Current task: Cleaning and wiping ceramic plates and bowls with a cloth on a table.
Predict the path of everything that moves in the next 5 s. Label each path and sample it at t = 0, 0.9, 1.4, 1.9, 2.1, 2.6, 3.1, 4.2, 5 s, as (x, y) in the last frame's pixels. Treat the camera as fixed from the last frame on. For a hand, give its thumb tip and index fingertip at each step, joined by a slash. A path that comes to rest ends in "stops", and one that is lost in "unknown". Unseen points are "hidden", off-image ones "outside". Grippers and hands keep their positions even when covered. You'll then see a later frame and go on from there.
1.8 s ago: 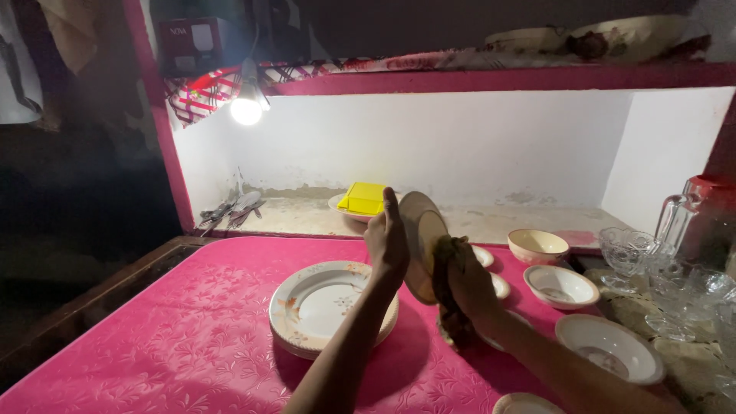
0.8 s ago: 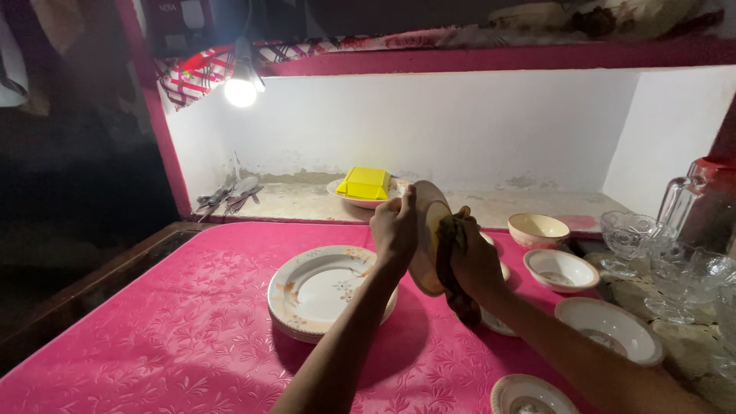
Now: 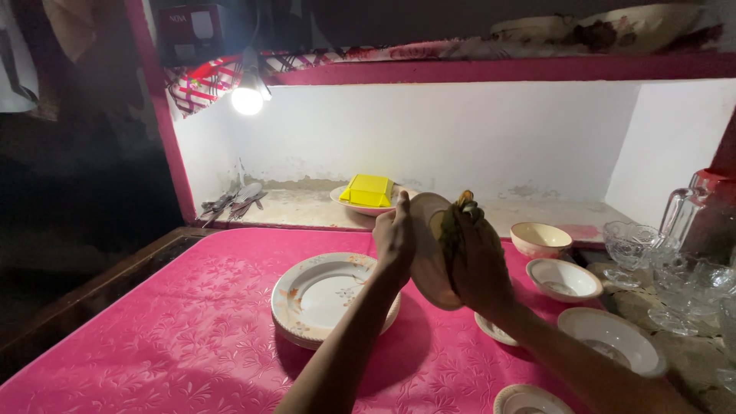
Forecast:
floral ceramic plate: (437, 252) (416, 242) (409, 234) (412, 225) (412, 230) (438, 264) (437, 272) (410, 233) (422, 245)
green patterned cloth: (462, 236) (446, 267) (437, 257) (436, 260) (440, 257) (457, 237) (451, 244) (444, 239) (449, 274)
left hand: (399, 191)/(410, 230) (377, 198)/(396, 232) (378, 200)/(396, 233) (376, 201)/(395, 231) (375, 201)/(393, 233) (410, 200)/(420, 230) (418, 196)/(425, 238) (396, 200)/(407, 228) (387, 200)/(399, 223)
right hand: (458, 249)/(461, 209) (435, 279)/(438, 244) (427, 284)/(431, 238) (416, 286)/(420, 242) (430, 284)/(428, 240) (440, 254)/(445, 213) (425, 275)/(430, 238) (420, 269)/(424, 225) (451, 260)/(451, 248)

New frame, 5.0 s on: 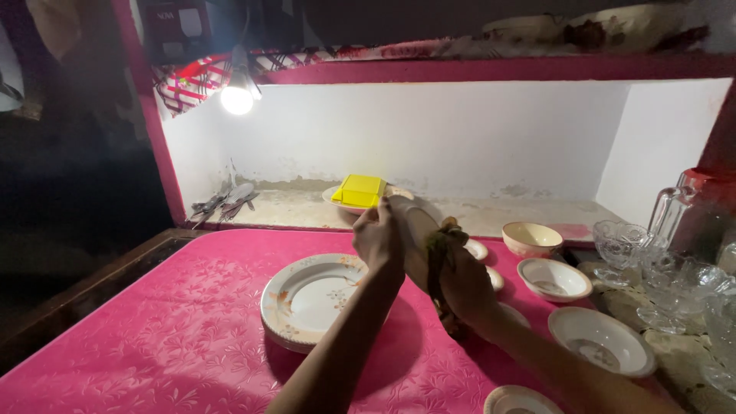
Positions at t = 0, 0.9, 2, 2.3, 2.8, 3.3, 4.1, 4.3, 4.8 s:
floral ceramic plate: (416, 241) (405, 234) (362, 207) (386, 217) (420, 229) (419, 235) (424, 246) (419, 247) (411, 248)
green patterned cloth: (444, 270) (427, 257) (438, 314) (426, 330) stops
left hand: (381, 197)/(393, 220) (380, 196)/(398, 219) (337, 180)/(344, 195) (374, 190)/(371, 204) (420, 258)/(431, 244) (401, 273)/(399, 243) (406, 274)/(405, 264) stops
right hand: (445, 256)/(445, 245) (422, 257)/(414, 238) (425, 309)/(406, 297) (427, 284)/(414, 279) (468, 206)/(440, 231) (442, 242)/(442, 236) (439, 252)/(441, 256) (425, 255)/(440, 268) (414, 261)/(433, 265)

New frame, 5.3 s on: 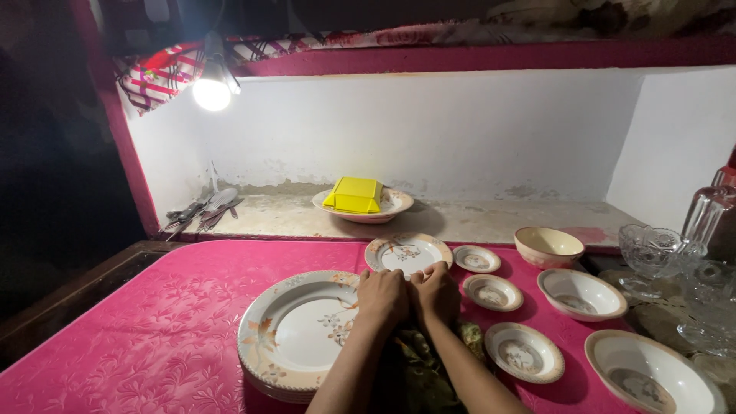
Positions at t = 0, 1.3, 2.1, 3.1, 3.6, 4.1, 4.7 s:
floral ceramic plate: (315, 330) (315, 330) (315, 330) (320, 329) (338, 286) (356, 254) (360, 244)
left hand: (403, 286)/(399, 284) (415, 279)/(401, 291) (375, 265)/(388, 248) (274, 310)/(273, 296) (290, 247)/(269, 250) (312, 227)/(320, 236) (318, 218)/(318, 236)
right hand: (417, 271)/(428, 272) (419, 278)/(435, 266) (425, 262)/(427, 264) (355, 289)/(379, 277) (372, 223)/(400, 217) (423, 215)/(433, 232) (420, 341)/(412, 331)

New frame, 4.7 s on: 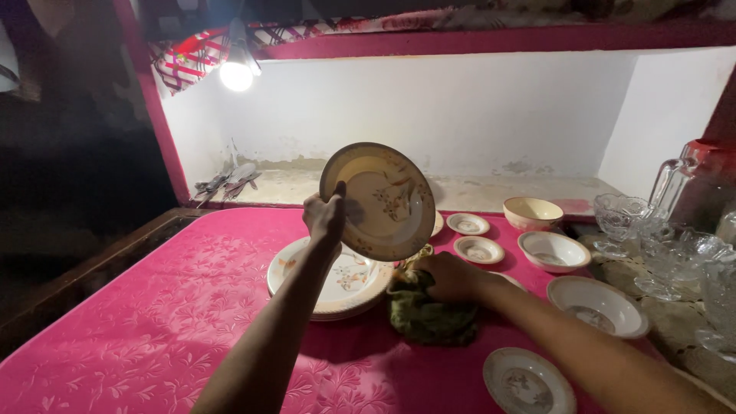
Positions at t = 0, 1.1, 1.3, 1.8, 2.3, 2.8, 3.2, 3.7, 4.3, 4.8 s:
green patterned cloth: (430, 302) (400, 214) (420, 212) (402, 217) (436, 209) (457, 248) (407, 242) (448, 227) (438, 239) (441, 232)
floral ceramic plate: (378, 201) (414, 217) (423, 231) (418, 230) (447, 235) (447, 257) (415, 225) (432, 229) (392, 233) (401, 227)
left hand: (343, 183)/(342, 199) (372, 194)/(371, 204) (389, 202)/(391, 198) (371, 188)/(376, 212) (401, 183)/(403, 213) (418, 191)/(419, 207) (374, 164)/(381, 203) (400, 160)/(408, 199) (352, 173)/(359, 209) (358, 174)/(368, 215)
right hand: (426, 288)/(419, 280) (404, 255)/(383, 241) (423, 243)/(413, 219) (421, 251)/(406, 249) (421, 221)/(408, 206) (473, 229)/(467, 206) (395, 252)/(392, 247) (459, 209)/(456, 198) (443, 253)/(433, 241) (449, 227)/(442, 211)

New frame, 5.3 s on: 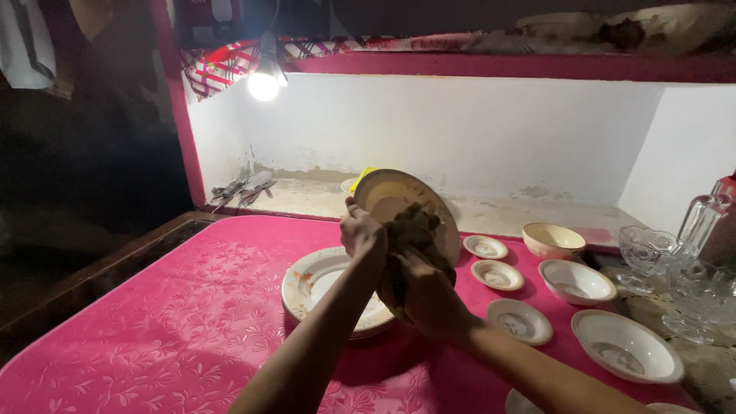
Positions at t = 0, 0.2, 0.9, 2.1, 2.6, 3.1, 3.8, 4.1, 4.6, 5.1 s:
green patterned cloth: (414, 251) (416, 237) (450, 213) (436, 245) (476, 231) (423, 267) (454, 266) (438, 251) (456, 250) (464, 222)
floral ceramic plate: (405, 233) (437, 226) (458, 243) (440, 226) (469, 240) (423, 228) (457, 264) (433, 239) (429, 237) (419, 213)
left hand: (346, 196)/(369, 218) (369, 184)/(386, 217) (398, 176)/(411, 207) (383, 184)/(391, 202) (414, 182)/(421, 205) (372, 192)/(386, 207) (418, 200)/(422, 227) (376, 199)/(388, 217) (377, 196)/(390, 218) (402, 195)/(372, 190)
right hand: (396, 281)/(386, 250) (393, 279)/(390, 231) (425, 225)/(430, 178) (400, 249)/(407, 206) (433, 227)/(432, 191) (440, 252)/(438, 233) (464, 233)/(464, 226) (419, 248)/(409, 233) (447, 253)/(442, 240) (456, 250)/(439, 229)

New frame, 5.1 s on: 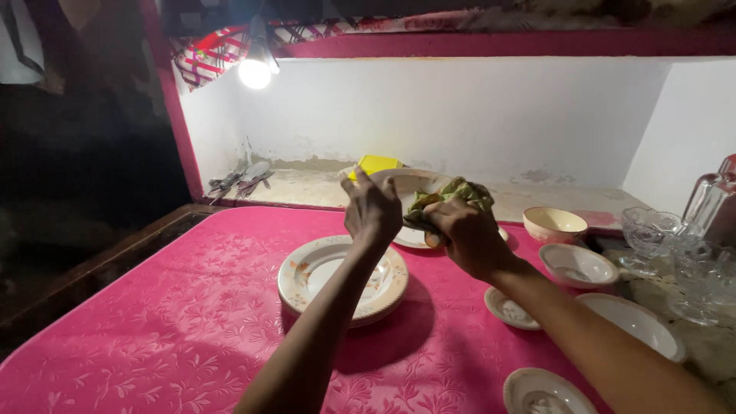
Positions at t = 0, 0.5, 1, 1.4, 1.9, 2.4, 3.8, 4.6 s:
green patterned cloth: (450, 204) (452, 203) (460, 208) (473, 196) (442, 208) (465, 197) (421, 214) (420, 262)
floral ceramic plate: (405, 195) (408, 200) (423, 181) (432, 205) (417, 200) (436, 223) (394, 203) (394, 205)
left hand: (387, 178)/(357, 173) (426, 212)/(415, 213) (403, 164)/(404, 174) (401, 166)/(404, 191) (380, 170)/(393, 196) (423, 155)/(420, 198) (354, 168)/(376, 197) (357, 166)/(380, 191)
right hand: (442, 233)/(424, 212) (450, 222)/(448, 205) (451, 191)/(456, 163) (434, 205)/(439, 172) (417, 234)/(421, 191) (456, 195)/(460, 172) (400, 253)/(385, 211) (426, 226)/(415, 235)

